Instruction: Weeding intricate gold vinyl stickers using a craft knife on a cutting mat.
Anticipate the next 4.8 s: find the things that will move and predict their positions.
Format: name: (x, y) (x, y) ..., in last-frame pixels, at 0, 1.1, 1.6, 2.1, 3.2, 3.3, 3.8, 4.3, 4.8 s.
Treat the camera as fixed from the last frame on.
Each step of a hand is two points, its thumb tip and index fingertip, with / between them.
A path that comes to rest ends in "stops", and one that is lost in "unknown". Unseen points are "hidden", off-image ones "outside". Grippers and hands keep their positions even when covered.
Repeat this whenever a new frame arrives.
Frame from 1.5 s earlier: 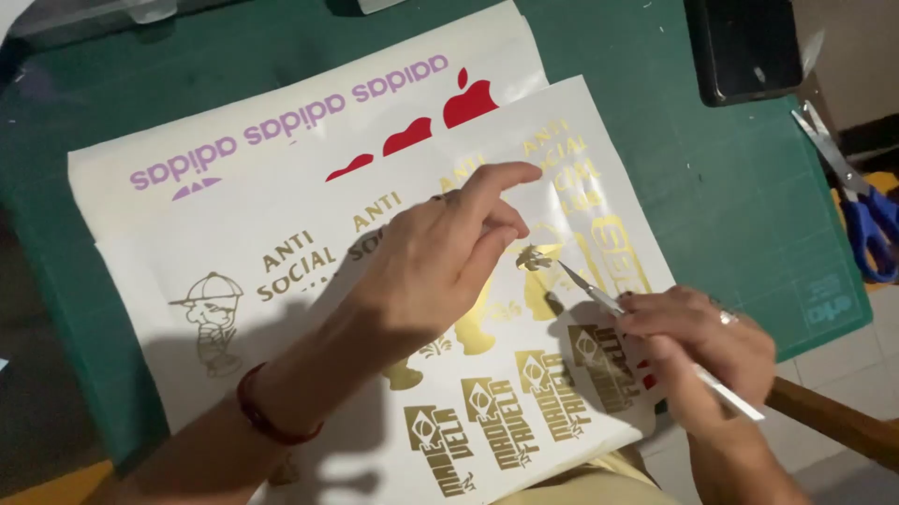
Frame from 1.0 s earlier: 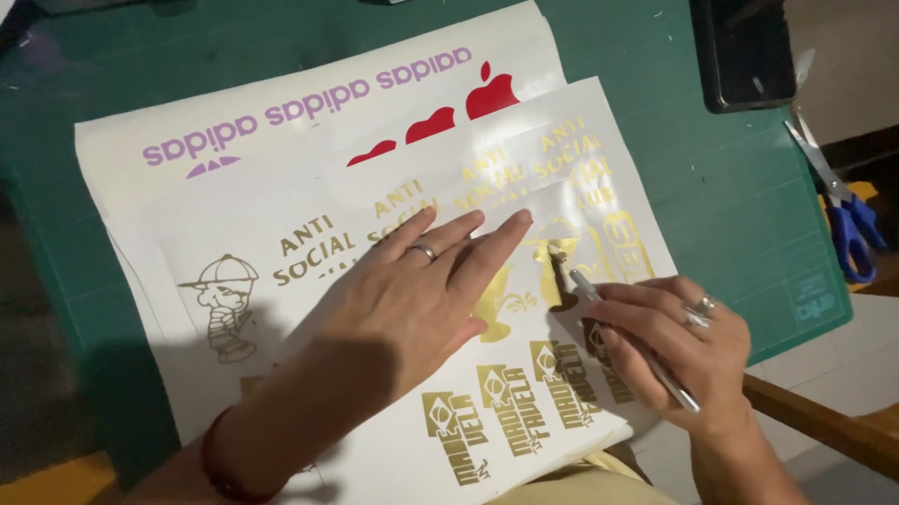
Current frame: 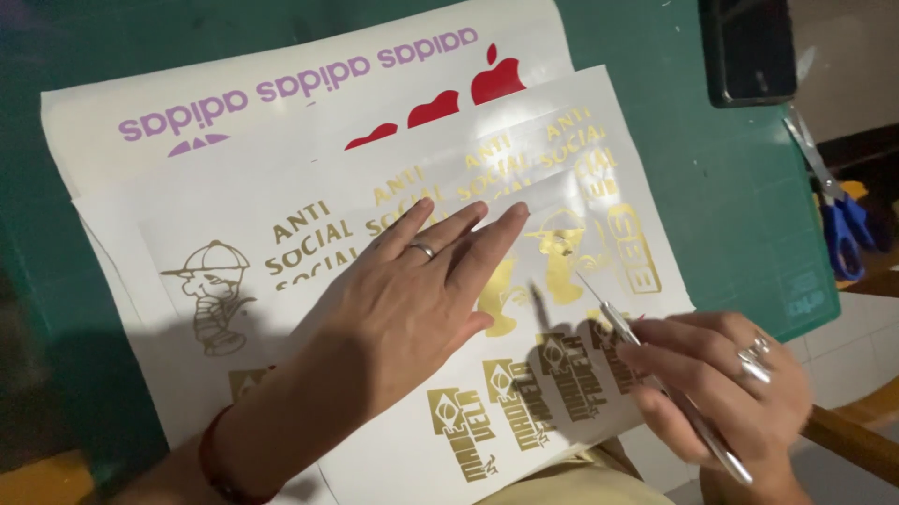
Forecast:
silver craft knife: (660, 373) (641, 327) (648, 333) (640, 329) (624, 329) (620, 331) (606, 343) (619, 334) (614, 335)
left hand: (488, 324)/(515, 209) (507, 294)/(517, 212) (510, 279)/(546, 234) (488, 292)/(535, 228) (490, 290)/(503, 192) (484, 285)/(504, 188) (498, 274)/(519, 204) (486, 267)/(505, 193) (481, 262)/(517, 214)
right hand: (639, 385)/(627, 351) (638, 299)/(617, 323) (635, 297)/(615, 324) (629, 298)/(612, 323) (617, 314)/(599, 328) (612, 318)/(593, 326) (595, 351)/(581, 344) (615, 322)/(597, 336) (602, 324)/(588, 333)

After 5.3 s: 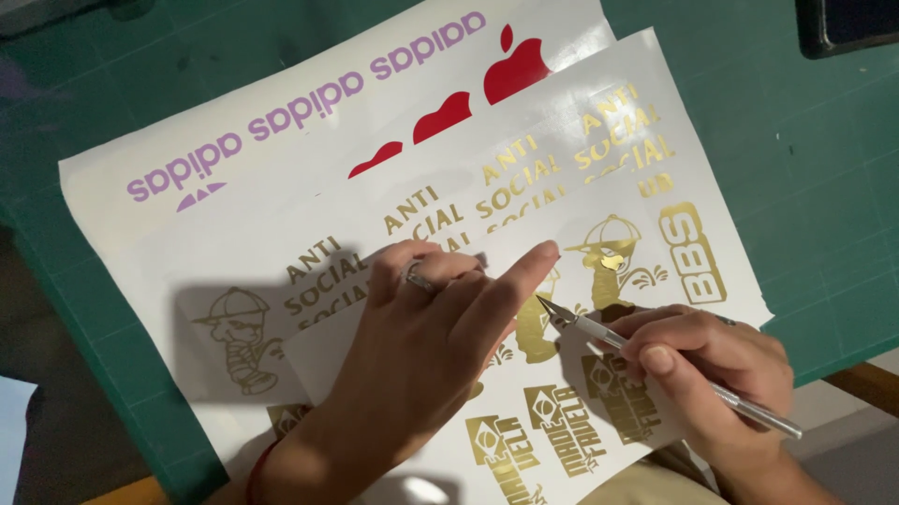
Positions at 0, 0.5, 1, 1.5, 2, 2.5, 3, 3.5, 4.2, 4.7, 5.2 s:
silver craft knife: (669, 365) (667, 368) (665, 369) (665, 371) (667, 372) (679, 371) (676, 368) (675, 368) (672, 366) (675, 373) (645, 372)
left hand: (464, 299)/(543, 254) (459, 307)/(549, 259) (498, 304)/(539, 259) (489, 306)/(546, 265) (496, 311)/(554, 269) (501, 308)/(554, 269) (497, 310)/(545, 266) (491, 307)/(540, 263) (509, 283)/(543, 233) (508, 284)/(548, 205) (497, 246)/(543, 198)
right hand: (649, 349)/(640, 364) (644, 351)/(630, 360) (641, 351)/(625, 359) (638, 351)/(626, 362) (638, 349)/(623, 359) (655, 348)/(641, 365) (654, 344)/(637, 363) (654, 344)/(634, 361) (652, 346)/(635, 361) (660, 351)/(640, 368) (618, 361)/(609, 366)

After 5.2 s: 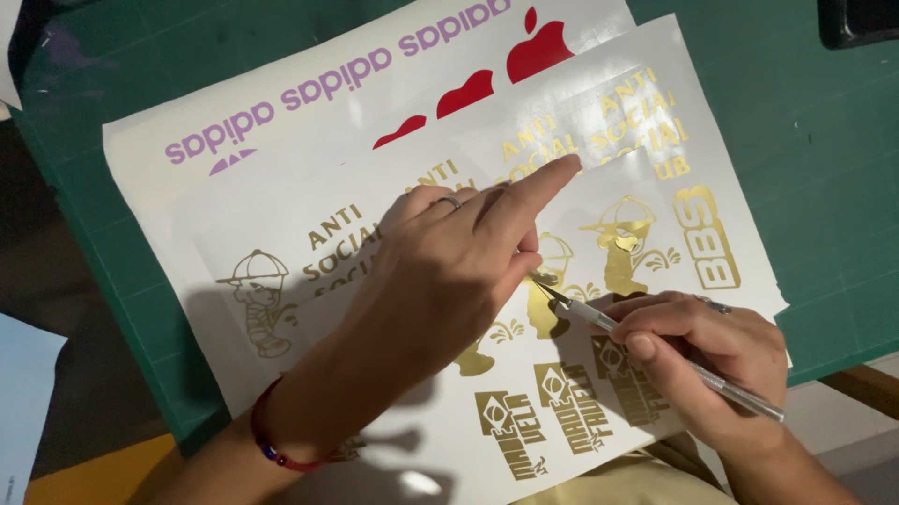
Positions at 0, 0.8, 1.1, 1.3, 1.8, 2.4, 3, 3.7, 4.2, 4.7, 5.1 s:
left hand: (515, 215)/(563, 163) (456, 239)/(498, 282) (481, 249)/(491, 317) (485, 241)/(497, 301) (457, 224)/(498, 281) (535, 232)/(528, 260) (548, 241)/(537, 263) (552, 243)/(537, 263) (539, 246)/(525, 273) (552, 262)/(548, 291) (579, 246)/(561, 241)
right hand: (630, 335)/(621, 342) (627, 337)/(616, 342) (623, 336)/(616, 341) (627, 335)/(619, 342) (628, 336)/(618, 342) (635, 335)/(622, 336) (634, 342)/(624, 347) (626, 345)/(613, 345) (623, 338)/(613, 344) (645, 321)/(635, 322) (647, 330)/(633, 322)

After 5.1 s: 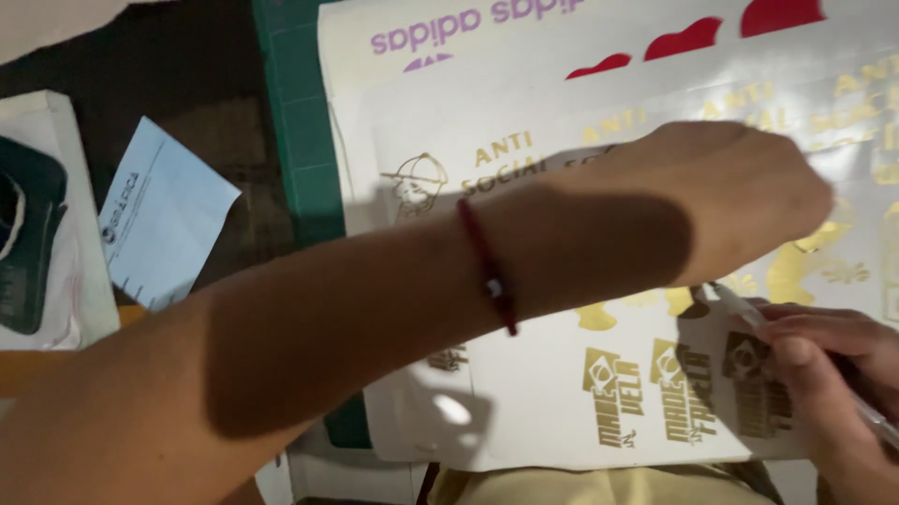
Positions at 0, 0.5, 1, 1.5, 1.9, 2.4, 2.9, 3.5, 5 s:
silver craft knife: (813, 365) (800, 372) (826, 387) (831, 381) (853, 389) (853, 383) (855, 385) (828, 381) (877, 392)
left hand: (763, 230)/(756, 216) (698, 253)/(703, 250) (713, 240)/(721, 241) (717, 238)/(724, 240) (702, 257)/(705, 251) (644, 212)/(671, 256) (667, 252)/(678, 258) (675, 234)/(662, 266) (728, 231)/(694, 262)
right hand: (789, 346)/(770, 333) (768, 350)/(748, 350) (811, 362)/(775, 361) (820, 357)/(786, 360) (854, 363)/(808, 364) (853, 356)/(805, 362) (854, 357)/(808, 364) (819, 363)/(780, 361) (892, 364)/(827, 369)

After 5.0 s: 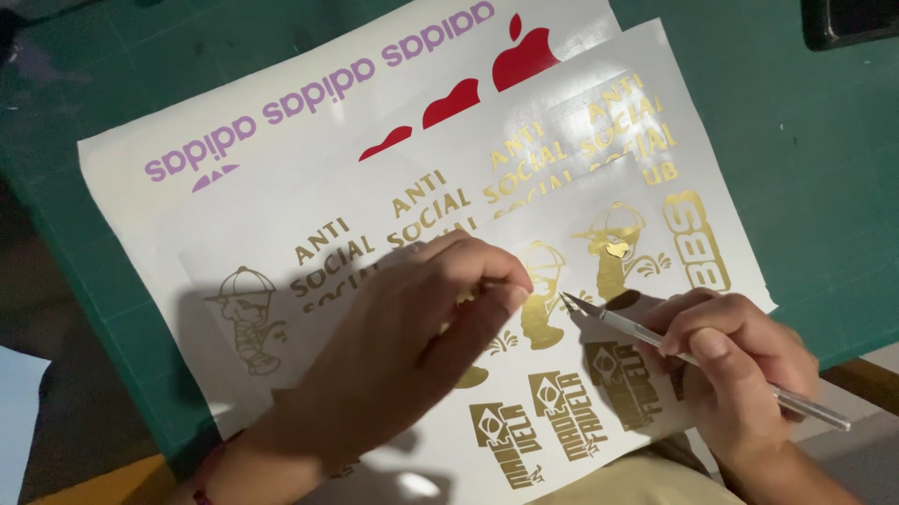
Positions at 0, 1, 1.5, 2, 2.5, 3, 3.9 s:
silver craft knife: (705, 359) (690, 341) (694, 339) (694, 339) (696, 344) (695, 350) (683, 348)
left hand: (513, 284)/(512, 308) (524, 296)/(503, 318) (467, 301)/(514, 302) (505, 301)/(494, 341) (530, 296)/(498, 326) (537, 307)/(526, 317) (472, 313)/(477, 341)
right hand: (705, 333)/(669, 347) (686, 314)/(657, 338) (684, 307)/(656, 335) (691, 310)/(660, 336) (692, 316)/(664, 338) (689, 325)/(661, 347) (672, 318)/(651, 338)

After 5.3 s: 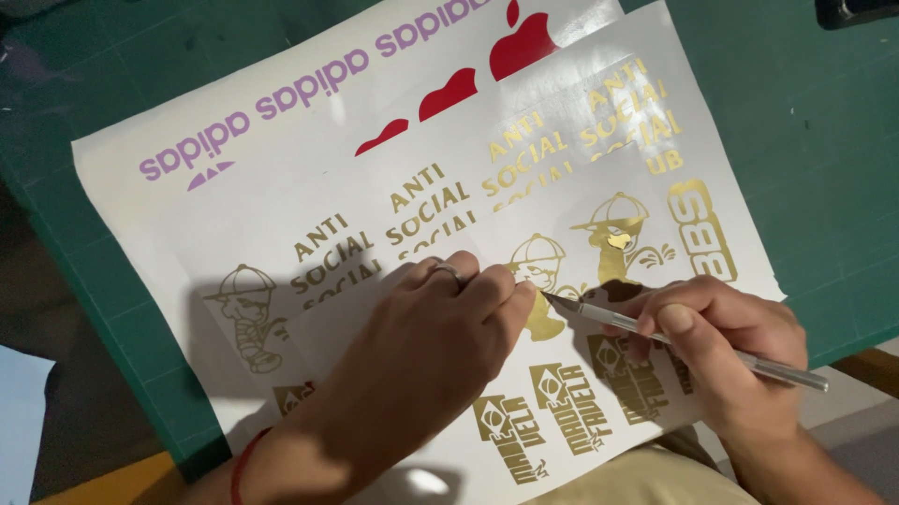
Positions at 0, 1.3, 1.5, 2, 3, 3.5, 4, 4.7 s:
silver craft knife: (684, 339) (680, 341) (683, 342) (688, 325) (675, 313) stops
left hand: (493, 316)/(513, 311) (491, 302)/(498, 321) (478, 303)/(492, 323) (416, 294)/(452, 315) (464, 280)/(472, 297) (474, 270)/(482, 300) (480, 278)/(472, 314) (474, 271)/(477, 302)
right hand: (667, 308)/(647, 333) (671, 321)/(648, 337) (676, 331)/(653, 337) (681, 322)/(655, 315) (670, 288)/(648, 306) (660, 288)/(638, 305) (661, 299)/(641, 311) (659, 290)/(635, 305)

